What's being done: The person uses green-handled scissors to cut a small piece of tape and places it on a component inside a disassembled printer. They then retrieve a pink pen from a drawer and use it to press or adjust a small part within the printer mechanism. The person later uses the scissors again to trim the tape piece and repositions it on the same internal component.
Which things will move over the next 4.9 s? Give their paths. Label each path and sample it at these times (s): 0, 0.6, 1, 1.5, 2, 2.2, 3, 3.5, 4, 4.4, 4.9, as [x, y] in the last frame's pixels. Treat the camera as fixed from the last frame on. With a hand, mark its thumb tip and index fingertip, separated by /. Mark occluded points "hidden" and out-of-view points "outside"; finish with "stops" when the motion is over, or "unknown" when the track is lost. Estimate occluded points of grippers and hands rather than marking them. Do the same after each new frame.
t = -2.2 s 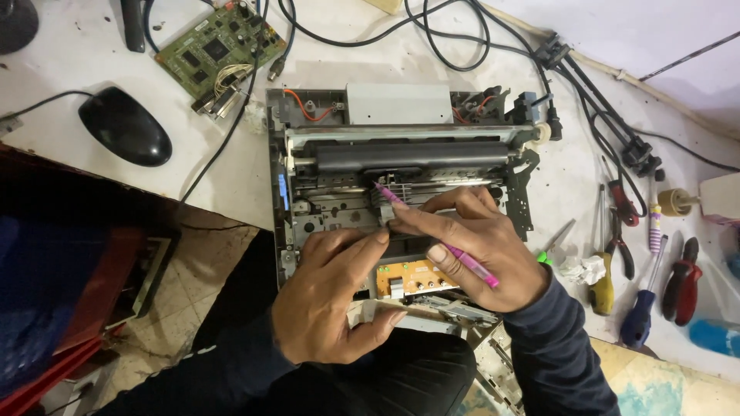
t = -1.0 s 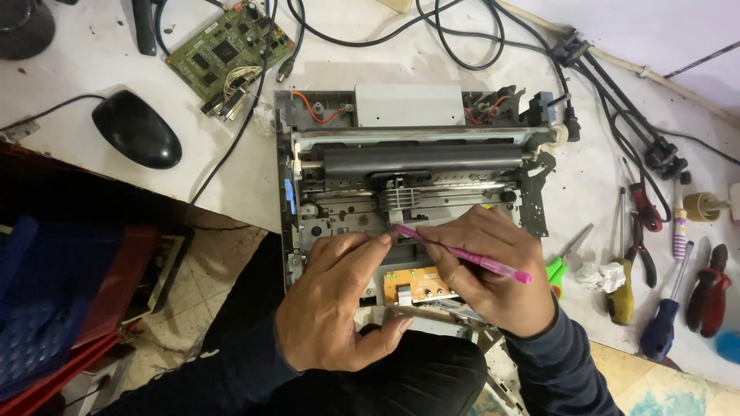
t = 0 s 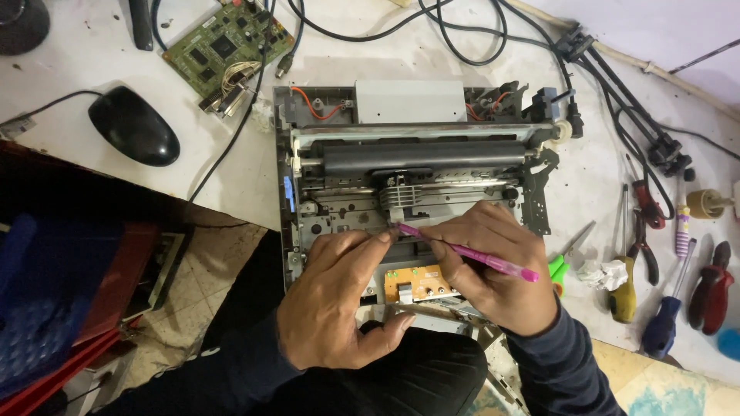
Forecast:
pink pen: [465, 252] [473, 251] [477, 253] [478, 253] [480, 254] [479, 254] [478, 254] [488, 249] [465, 259] [465, 260] [505, 257]
right hand: [436, 243]/[426, 235] [443, 241]/[432, 235] [447, 241]/[435, 239] [448, 242]/[436, 240] [447, 242]/[438, 242] [448, 243]/[438, 242] [448, 241]/[437, 242] [458, 240]/[445, 235] [439, 251]/[412, 225] [441, 252]/[413, 226] [447, 248]/[447, 240]

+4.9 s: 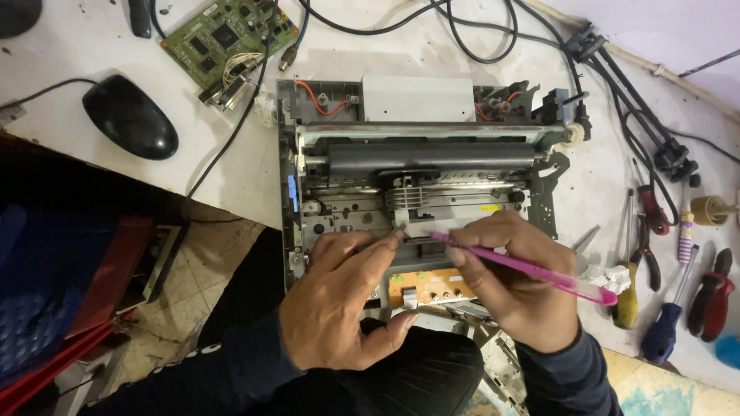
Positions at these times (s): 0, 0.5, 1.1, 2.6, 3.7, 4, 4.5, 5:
pink pen: [517, 265] [473, 237] [472, 240] [473, 249] [471, 253] [492, 253] [485, 256] [486, 256]
right hand: [457, 253]/[457, 245] [414, 234]/[421, 230] [414, 236]/[420, 229] [416, 235]/[422, 232] [416, 239]/[426, 237] [429, 242]/[437, 242] stops

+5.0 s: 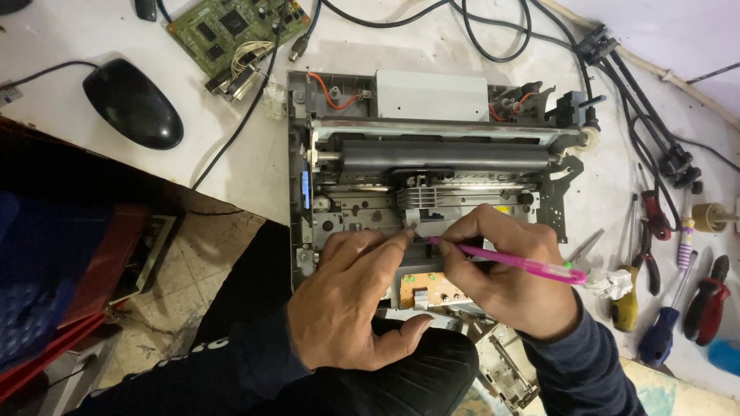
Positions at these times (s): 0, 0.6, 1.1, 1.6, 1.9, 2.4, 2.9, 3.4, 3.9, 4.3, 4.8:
pink pen: [501, 259] [503, 258] [500, 258] [499, 263] [506, 262] [500, 263] [489, 255] [487, 257] [503, 259] [501, 258] [526, 260]
right hand: [443, 246]/[450, 244] [441, 244]/[446, 243] [439, 245]/[447, 243] [440, 244]/[448, 246] [445, 242]/[454, 243] [441, 245]/[449, 245] [428, 240]/[432, 233] [428, 241]/[432, 234] [443, 244]/[449, 244] [441, 244]/[447, 244] [463, 240]/[463, 246]

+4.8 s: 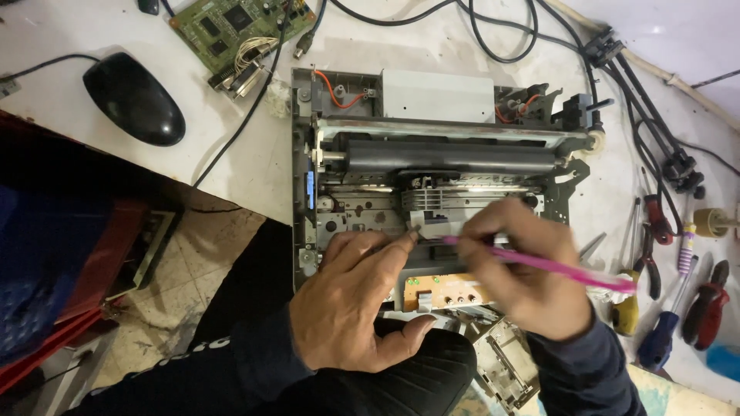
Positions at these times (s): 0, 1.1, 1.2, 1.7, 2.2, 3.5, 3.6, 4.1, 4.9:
pink pen: [534, 262] [459, 232] [461, 229] [721, 342] outside outside outside outside outside
small piece of clear tape: [425, 229] [426, 238] [427, 235] [580, 267] outside outside outside outside outside
left hand: [431, 325]/[411, 240] [424, 333]/[413, 245] [423, 333]/[412, 246] [425, 400]/[423, 347] outside outside outside outside outside
right hand: [470, 242]/[470, 247] [440, 238]/[452, 227] [438, 239]/[455, 227] [579, 294]/[575, 305] outside outside outside outside outside

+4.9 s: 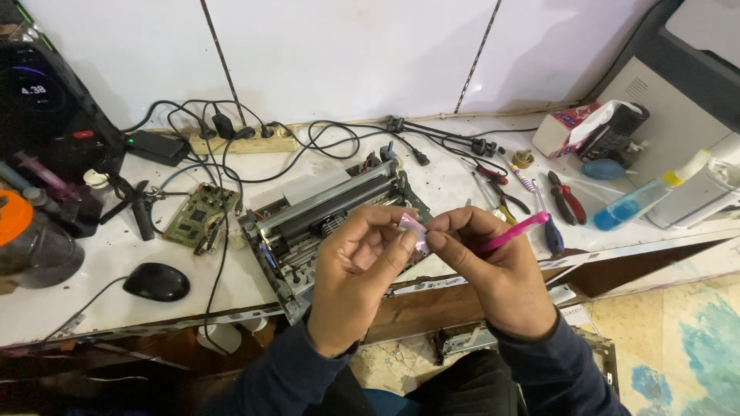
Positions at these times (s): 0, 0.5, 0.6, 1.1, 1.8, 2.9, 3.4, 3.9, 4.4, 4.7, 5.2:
pink pen: [511, 233] [500, 244] [504, 242] [508, 238] [496, 234] [479, 194] [333, 259] outside hidden hidden hidden
small piece of clear tape: [413, 231] [412, 234] [408, 232] [406, 232] [398, 230] hidden hidden hidden hidden [330, 333] [454, 362]
green-handled scissors: [466, 209] [466, 209] [466, 209] [466, 209] [466, 209] [466, 209] [466, 209] [466, 209] [466, 209] [473, 232] [478, 222]
left hand: [412, 240]/[415, 228] [400, 230]/[404, 232] [391, 226]/[397, 232] [380, 236]/[390, 239] [380, 239]/[387, 241] [381, 257]/[371, 262] outside outside unknown
right hand: [431, 241]/[425, 233] [426, 246]/[427, 239] [427, 245]/[427, 238] [427, 242]/[425, 236] [421, 238]/[416, 231] [478, 218]/[479, 209] [325, 262]/[330, 256] outside [273, 346]/[265, 331] [456, 247]/[466, 230] [476, 248]/[481, 237]

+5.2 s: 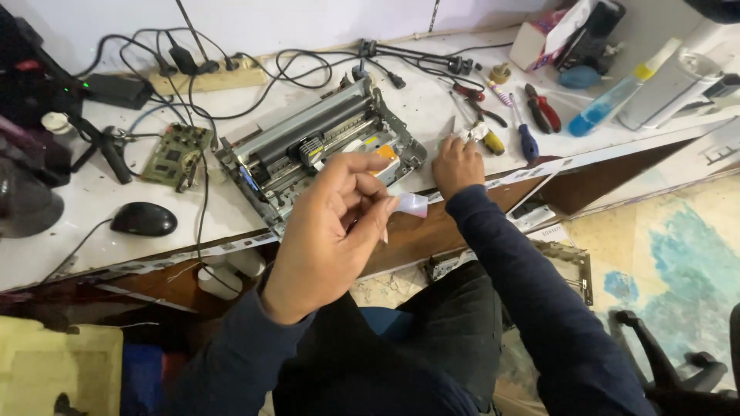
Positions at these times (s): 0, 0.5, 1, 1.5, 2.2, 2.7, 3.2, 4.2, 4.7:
small piece of clear tape: [410, 205] [433, 281] [482, 321] [493, 255] [413, 164] [440, 195] [444, 209] [437, 211] [434, 212]
green-handled scissors: [451, 132] [493, 201] [516, 223] [551, 187] [456, 215] [439, 229] stops
left hand: [394, 205]/[395, 169] [411, 268]/[415, 246] [468, 320]/[472, 299] [493, 288]/[479, 288] [401, 165]/[409, 174] [428, 193]/[435, 207] [437, 203]/[442, 218] [430, 206]/[439, 225] [426, 205]/[436, 223]
right hand: [448, 154]/[452, 143] [504, 230]/[503, 212] [507, 310]/[533, 267] [508, 264]/[575, 203] [443, 251]/[439, 208] [450, 274]/[423, 237] [450, 272]/[423, 238] [446, 273]/[419, 239] [443, 274]/[417, 250]

